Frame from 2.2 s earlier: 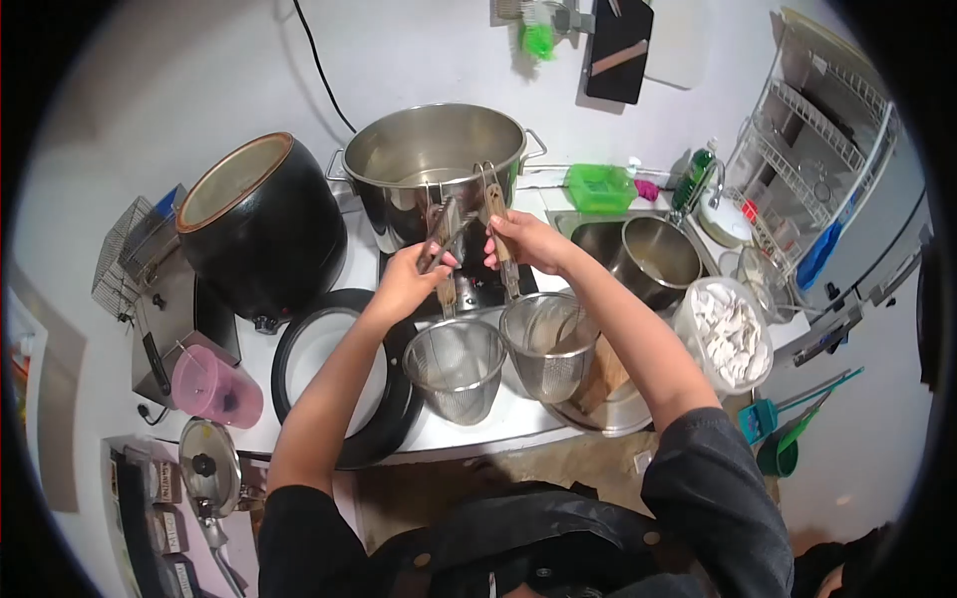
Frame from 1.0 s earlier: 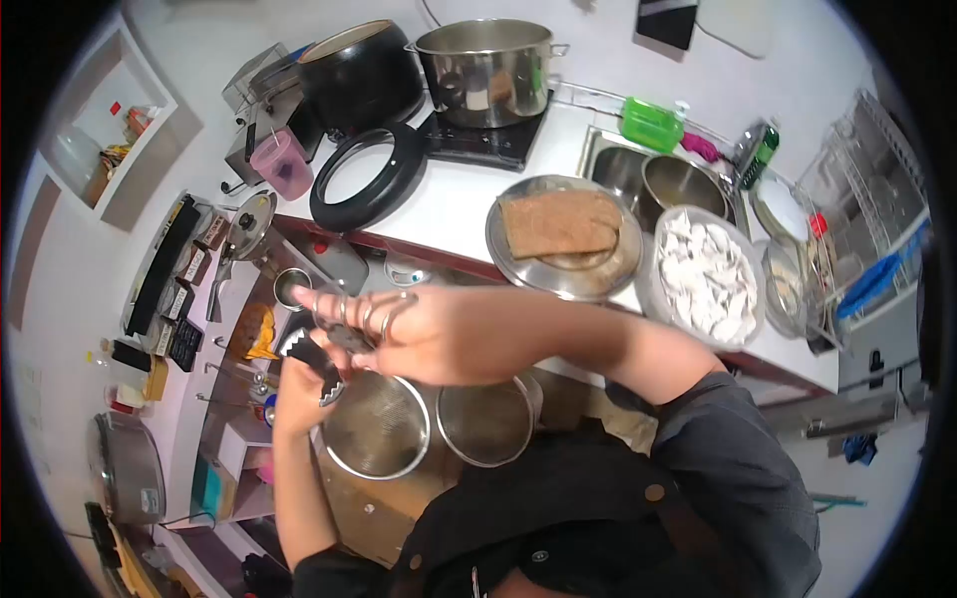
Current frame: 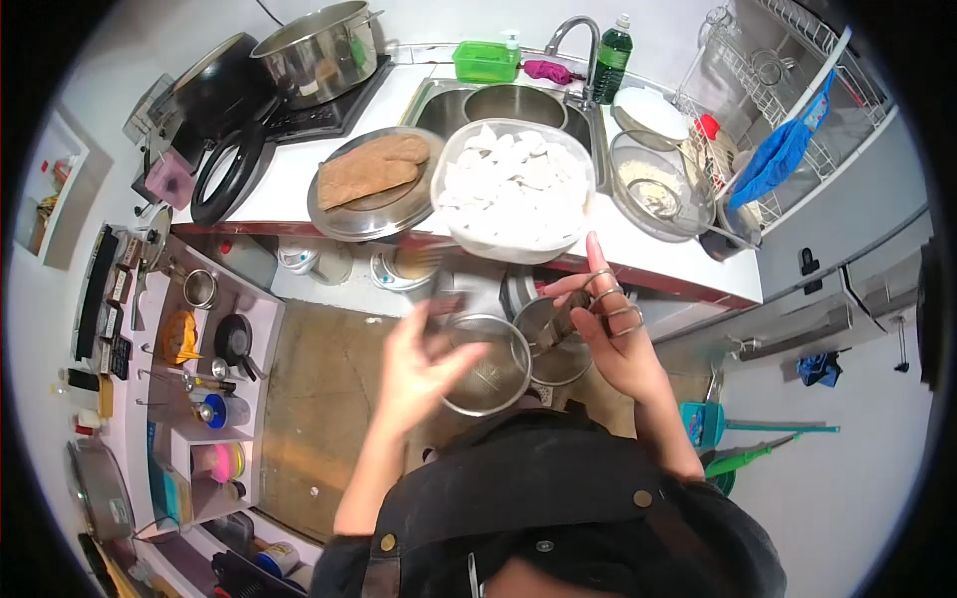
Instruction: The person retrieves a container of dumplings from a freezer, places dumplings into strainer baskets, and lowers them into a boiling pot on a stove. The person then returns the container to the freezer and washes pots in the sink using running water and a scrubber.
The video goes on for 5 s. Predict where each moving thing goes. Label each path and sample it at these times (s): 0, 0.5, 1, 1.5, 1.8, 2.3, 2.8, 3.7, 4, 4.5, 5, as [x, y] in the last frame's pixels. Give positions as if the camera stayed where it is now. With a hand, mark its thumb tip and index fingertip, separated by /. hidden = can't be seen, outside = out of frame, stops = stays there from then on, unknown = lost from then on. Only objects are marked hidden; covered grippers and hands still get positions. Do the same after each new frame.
mesh strainer basket with wooden handle: [486, 365] [582, 319] [590, 296] [596, 274] [592, 293] [588, 288] [573, 295] [552, 285] [554, 282] [558, 288] [544, 284]
mesh strainer basket with wooden handle: [553, 344] [642, 325] [649, 311] [653, 288] [649, 298] [649, 323] [634, 326] [616, 314] [618, 312] [623, 309] [610, 315]
metal tongs: [438, 306] [501, 187] [499, 165] [556, 296] [615, 220] [494, 165] [491, 209] [464, 191] [463, 170] [525, 297] [549, 201]
white dumpling: hidden hidden hidden [565, 301] [573, 300] [588, 300] [575, 307] [559, 303] [561, 300] [568, 298] [541, 297]
white dumpling: hidden hidden hidden hidden hidden hidden hidden [495, 204] [491, 187] [544, 300] [552, 284]
left hand: [481, 350]/[459, 302] [490, 201]/[461, 187] [490, 161]/[470, 151] [542, 303]/[530, 283] [614, 286]/[589, 236] [486, 182]/[467, 170] [474, 180]/[457, 186] [434, 184]/[442, 172] [435, 172]/[441, 155] [499, 303]/[495, 284] [536, 200]/[513, 197]
right hand: [571, 315]/[588, 237] [657, 300]/[655, 264] [667, 285]/[669, 252] [667, 264]/[681, 215] [670, 265]/[685, 214] [673, 288]/[697, 230] [650, 287]/[657, 243] [631, 265]/[633, 220] stops

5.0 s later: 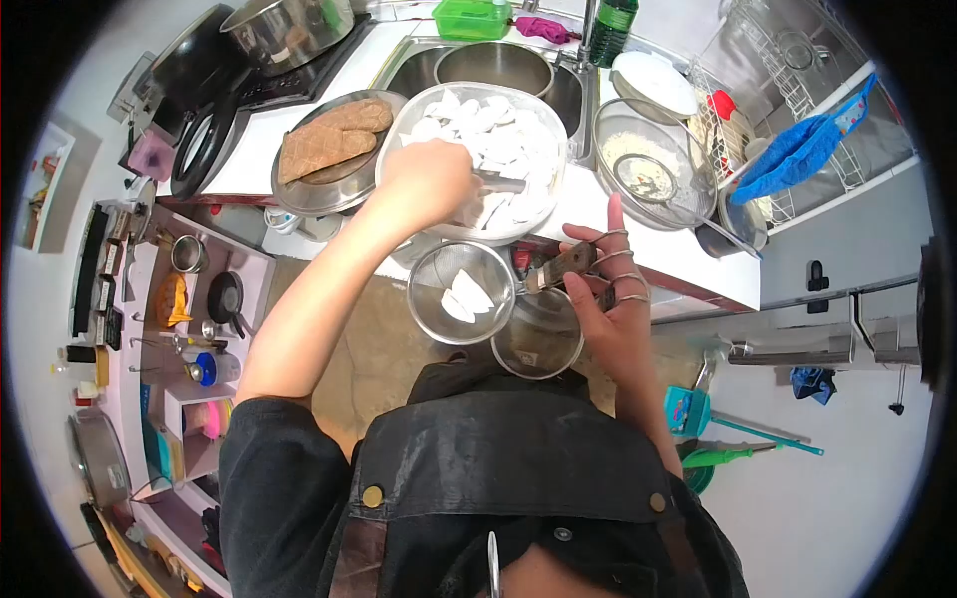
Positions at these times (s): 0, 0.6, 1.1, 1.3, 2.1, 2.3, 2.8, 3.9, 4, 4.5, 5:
mesh strainer basket with wooden handle: [462, 292] [420, 285] [438, 286] [436, 288] [412, 278] [453, 278] [448, 286] [156, 323] [124, 278] outside [274, 14]
mesh strainer basket with wooden handle: [538, 333] [516, 328] [514, 333] [513, 333] [515, 328] [507, 333] [520, 335] [278, 332] [228, 284] outside outside
metal tongs: [493, 184] [456, 198] [417, 214] [437, 204] [458, 177] [463, 171] [475, 156] [146, 389] [124, 398] [106, 328] [110, 219]
white dumpling: [456, 306] [419, 300] [435, 299] [432, 300] [411, 290] [420, 292] [444, 296] [160, 341] hidden hidden hidden
white dumpling: [471, 292] [432, 285] [449, 284] [446, 285] [421, 273] [431, 275] [455, 279] [161, 325] hidden hidden hidden
white dumpling: hidden [518, 338] [519, 334] [516, 336] [505, 329] [502, 327] [520, 331] hidden hidden hidden hidden
left hand: [476, 184]/[452, 179] [489, 353]/[481, 359] [385, 226]/[379, 210] [411, 204]/[410, 190] [484, 345]/[480, 343] [436, 285]/[427, 266] [442, 142]/[435, 136] [142, 410]/[144, 398] [124, 418]/[126, 408] [103, 345]/[106, 340] [103, 229]/[107, 228]
right hand: [572, 276]/[591, 215] [549, 264]/[566, 181] [578, 272]/[592, 190] [580, 275]/[589, 189] [549, 265]/[565, 178] [569, 275]/[570, 193] [590, 286]/[575, 218] [152, 230]/[178, 174] [113, 159]/[136, 123] unknown

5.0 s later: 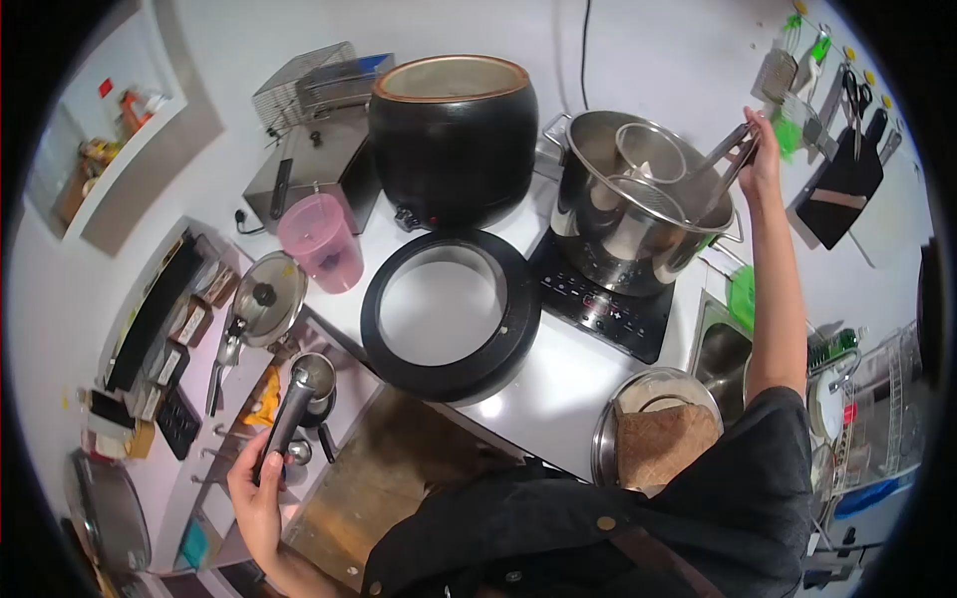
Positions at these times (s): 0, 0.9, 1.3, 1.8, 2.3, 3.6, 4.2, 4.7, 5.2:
mesh strainer basket with wooden handle: [650, 151] [670, 182] [670, 182] [670, 182] [670, 182] hidden hidden hidden hidden
plastic container of dumplings: [757, 503] [757, 503] [757, 503] [757, 503] [757, 503] [757, 503] [760, 512] [769, 518] [781, 586]
steel pot lid: [655, 429] [655, 429] [655, 429] [659, 454] [644, 459] [650, 170] [652, 160] stops
brown oven mitt: [664, 444] [664, 444] [664, 444] [674, 455] [669, 456] [657, 150] [647, 140] stops
left hand: [275, 452]/[270, 430] [223, 271]/[224, 247] [280, 260]/[292, 229] [657, 458]/[693, 442] [681, 482]/[700, 458] [678, 143]/[690, 108] [752, 537]/[738, 497] [756, 568]/[750, 541] outside
right hand: [754, 110]/[744, 107] [778, 186]/[775, 187] [780, 427]/[789, 405] outside [748, 589]/[750, 581] outside unknown

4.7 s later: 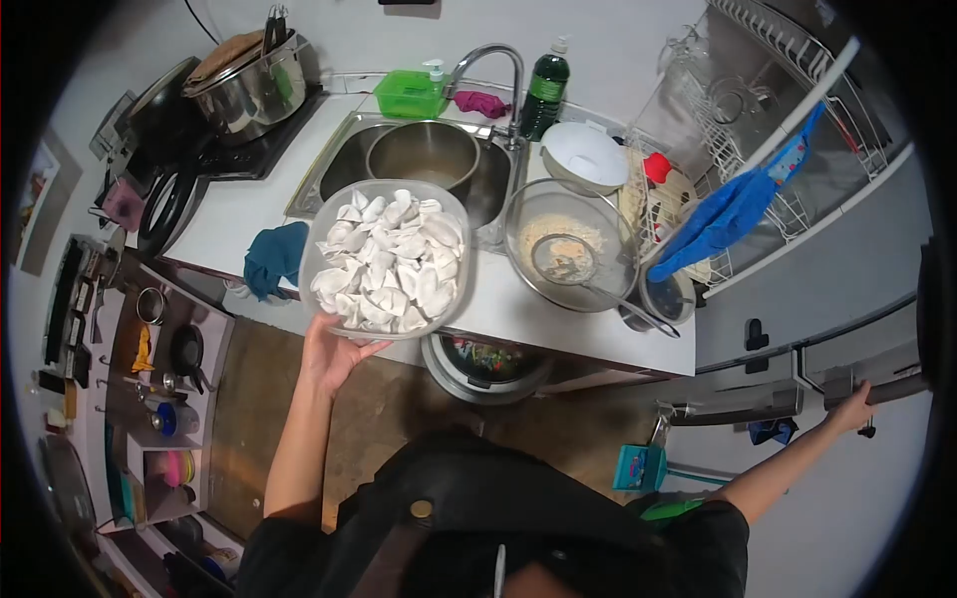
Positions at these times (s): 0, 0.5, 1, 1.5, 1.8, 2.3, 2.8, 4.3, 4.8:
plastic container of dumplings: [386, 259] [450, 370] [752, 451] [886, 451] [892, 393] [883, 350] [879, 373] hidden hidden
black ring-shaped kettle rim: [169, 206] [169, 206] [169, 206] [169, 206] [169, 206] [169, 206] [169, 206] [164, 209] [140, 213]
grey freezer door: [882, 336] [877, 360] [879, 494] hidden hidden hidden [894, 459] hidden hidden
left hand: [336, 315]/[358, 291] [427, 510]/[415, 448] [726, 542]/[728, 485] [868, 449]/[865, 420] [879, 402]/[856, 359] [848, 451]/[849, 407] [779, 457]/[773, 413] [153, 257]/[139, 224] [104, 241]/[112, 209]
right hand: [864, 377]/[870, 387] [864, 389]/[867, 388] [816, 530]/[824, 522] [863, 469]/[882, 456] [875, 388]/[891, 372] [867, 344]/[877, 334] [800, 502]/[800, 490] [253, 236]/[257, 231] [263, 208]/[269, 221]

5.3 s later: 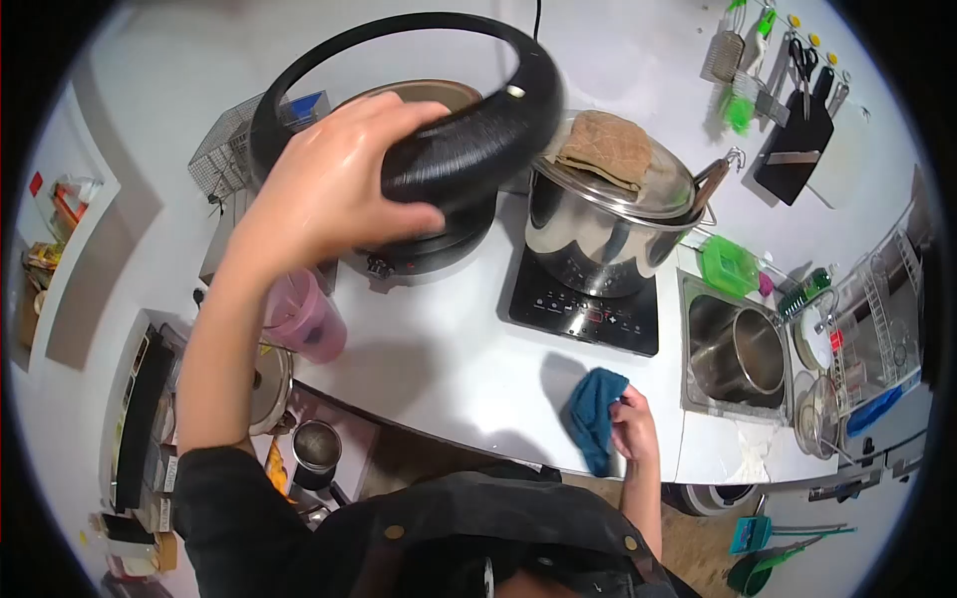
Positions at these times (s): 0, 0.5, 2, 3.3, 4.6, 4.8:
teal cloth: [594, 417] [501, 264] [440, 215] [647, 420] [680, 325] [680, 325]
left hand: [416, 213]/[434, 111] [431, 151]/[428, 104] [347, 217]/[341, 207] [665, 460]/[671, 441] [781, 363]/[782, 361] [803, 354]/[800, 353]
right hand: [614, 410]/[602, 383] [504, 297]/[517, 243] [384, 225]/[389, 208] [794, 427]/[792, 419] [791, 339]/[785, 344] [794, 358]/[792, 356]

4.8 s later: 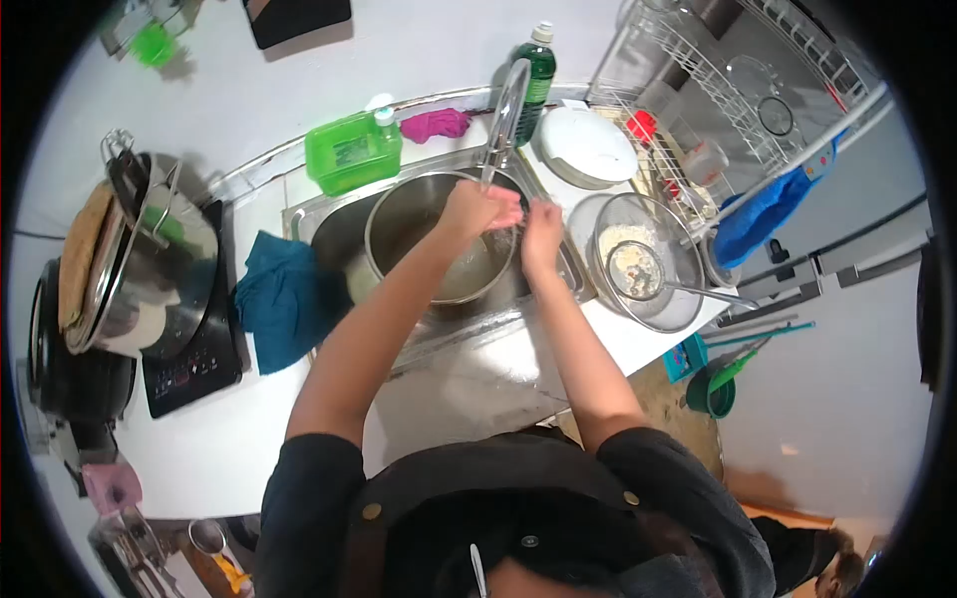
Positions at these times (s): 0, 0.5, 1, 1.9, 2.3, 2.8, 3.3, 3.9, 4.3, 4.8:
round steel inner pot: [440, 239] [431, 253] [409, 267] [422, 258] [421, 256] [406, 270] [405, 264] [397, 270] stops
steel wool scrubber: hidden hidden hidden hidden hidden hidden hidden [390, 255] [402, 306] [407, 319]
left hand: [514, 202]/[516, 200] [447, 232]/[443, 227] [416, 270]/[414, 266] [435, 202]/[446, 197] [493, 258]/[490, 250] [400, 275]/[405, 262] [471, 264]/[467, 249] [393, 276]/[395, 264] [393, 313]/[403, 298] [404, 327]/[420, 311]
right hand: [525, 204]/[527, 200] [494, 224]/[481, 194] [470, 239]/[454, 205] [493, 249]/[486, 213] [483, 226]/[468, 197] [458, 231]/[439, 199] [453, 230]/[441, 199] [437, 235]/[427, 204] stops

